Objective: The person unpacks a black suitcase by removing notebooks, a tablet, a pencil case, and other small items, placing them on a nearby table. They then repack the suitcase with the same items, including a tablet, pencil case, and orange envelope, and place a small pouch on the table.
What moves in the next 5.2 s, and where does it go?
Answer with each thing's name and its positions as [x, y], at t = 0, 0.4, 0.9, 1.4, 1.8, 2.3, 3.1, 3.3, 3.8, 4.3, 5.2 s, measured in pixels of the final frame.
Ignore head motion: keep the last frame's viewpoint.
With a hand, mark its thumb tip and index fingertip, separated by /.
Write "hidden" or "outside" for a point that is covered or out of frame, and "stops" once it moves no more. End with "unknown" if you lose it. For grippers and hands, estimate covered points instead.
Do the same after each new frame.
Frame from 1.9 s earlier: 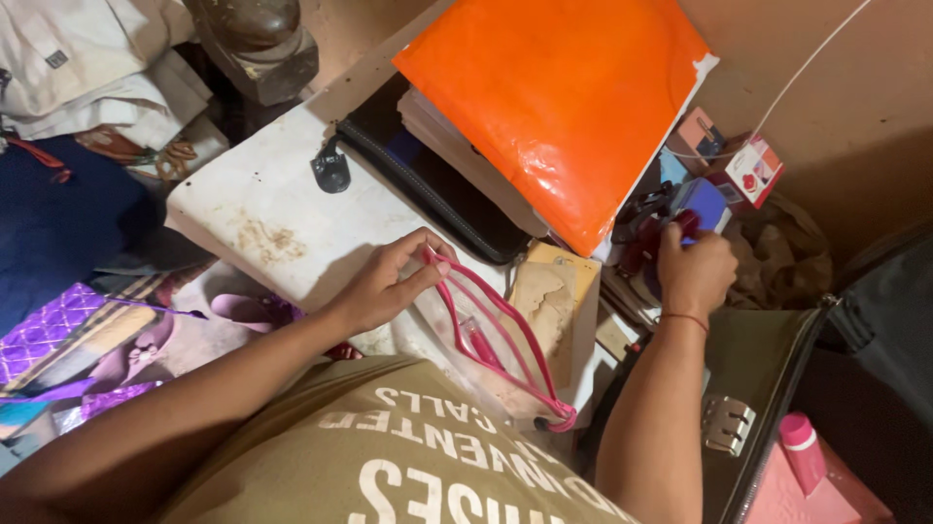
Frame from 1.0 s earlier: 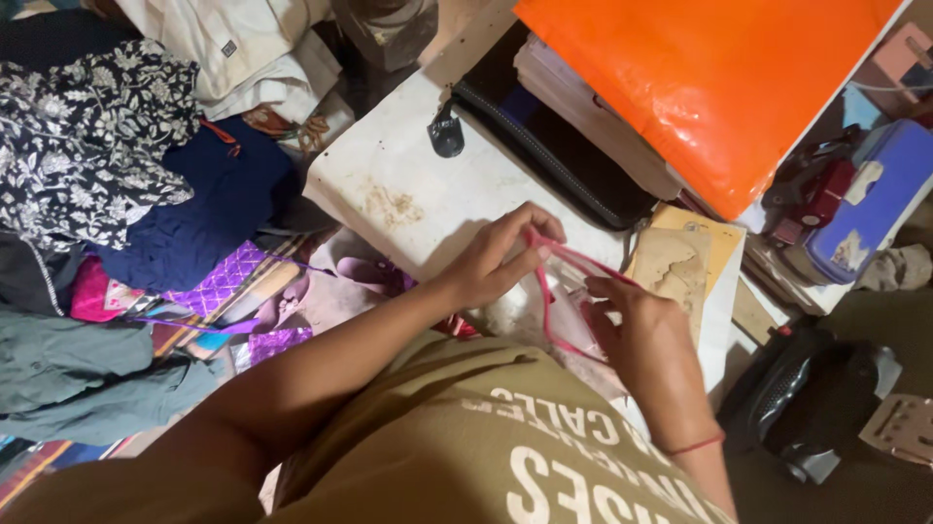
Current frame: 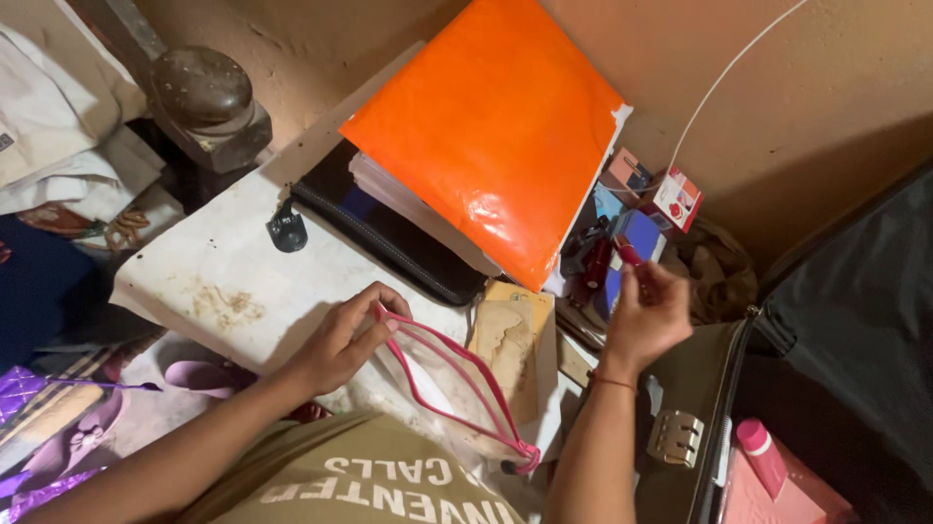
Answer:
clear pouch with pink zipper: [445, 390] [447, 389] [433, 388] [439, 366] [432, 390] [433, 387] [433, 373] [431, 345] [370, 301] [364, 368] [424, 282]
red lip gloss with copper cap: [633, 262] [618, 261] [606, 265] stops
white cosmetic tube: [430, 390] [430, 390] [430, 390] [401, 363] [612, 276] [621, 236] [583, 242] stops
left hand: [387, 328]/[398, 316] [392, 327]/[398, 314] [383, 325]/[394, 306] [390, 335]/[399, 316] [382, 314]/[389, 306] [377, 318]/[389, 316] [398, 290]/[393, 294] [419, 269]/[393, 215] [423, 424]/[434, 392] [398, 502]/[422, 475] [227, 242]/[242, 224]
right hand: [632, 266]/[649, 268] [608, 279]/[623, 290] [429, 375]/[425, 358] [398, 378]/[415, 349] [599, 318]/[624, 303] [607, 252]/[634, 251] [505, 439]/[524, 414] [517, 412]/[521, 399] [453, 418]/[448, 389] [450, 464]/[455, 448] [553, 400]/[581, 360]

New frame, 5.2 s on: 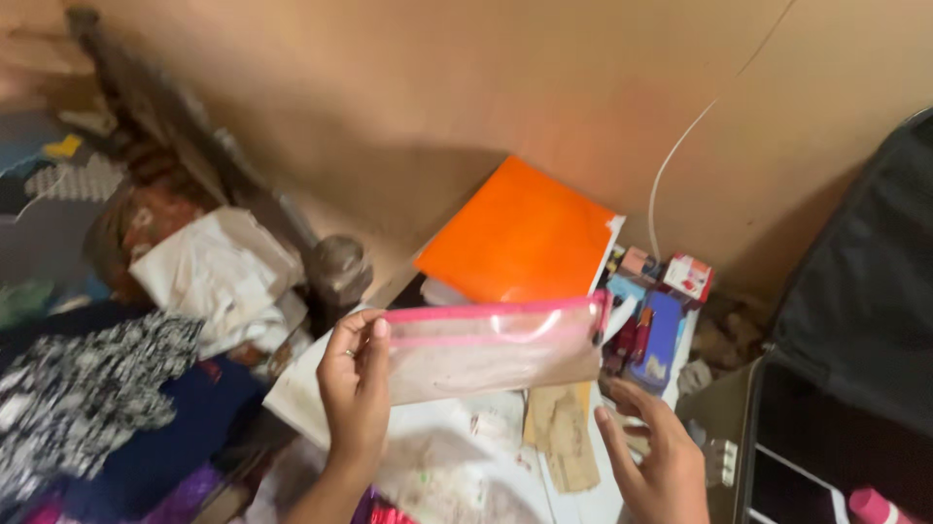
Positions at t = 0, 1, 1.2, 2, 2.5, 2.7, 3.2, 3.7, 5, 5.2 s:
clear pouch with pink zipper: [493, 349] [585, 231] stops
pink cream tube: [879, 509] outside outside outside [675, 297] [650, 305] [680, 305] stops
gold and black bottle: hidden outside outside outside outside outside outside outside [660, 293] [676, 295]
left hand: [380, 329]/[385, 322] outside outside outside [685, 317]/[657, 284] [657, 319]/[628, 300] [874, 434]/[858, 389] outside [697, 343]/[684, 294] [896, 456]/[894, 401]
right hand: [604, 417]/[620, 384] outside outside outside outside outside outside outside outside outside

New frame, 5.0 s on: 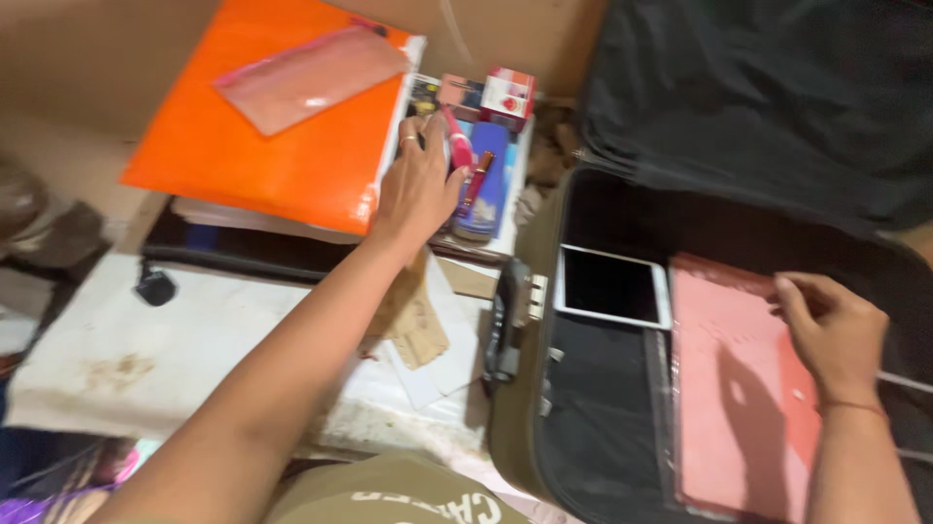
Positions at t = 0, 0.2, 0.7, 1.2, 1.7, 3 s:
gold and black bottle: [424, 128] [443, 124] [443, 124] [443, 124] [443, 124] hidden
pink plastic document folder: [744, 390] [744, 390] [766, 393] [744, 388] [775, 397] [591, 28]
left hand: [468, 173]/[441, 121] [631, 226]/[626, 171] [741, 379]/[697, 343] [714, 369]/[692, 346] [720, 346]/[691, 322] [479, 192]/[468, 198]
right hand: [783, 283]/[782, 285] [829, 279]/[826, 276] [832, 404]/[849, 421] [809, 389]/[827, 400] [841, 386]/[853, 381] [793, 69]/[784, 67]

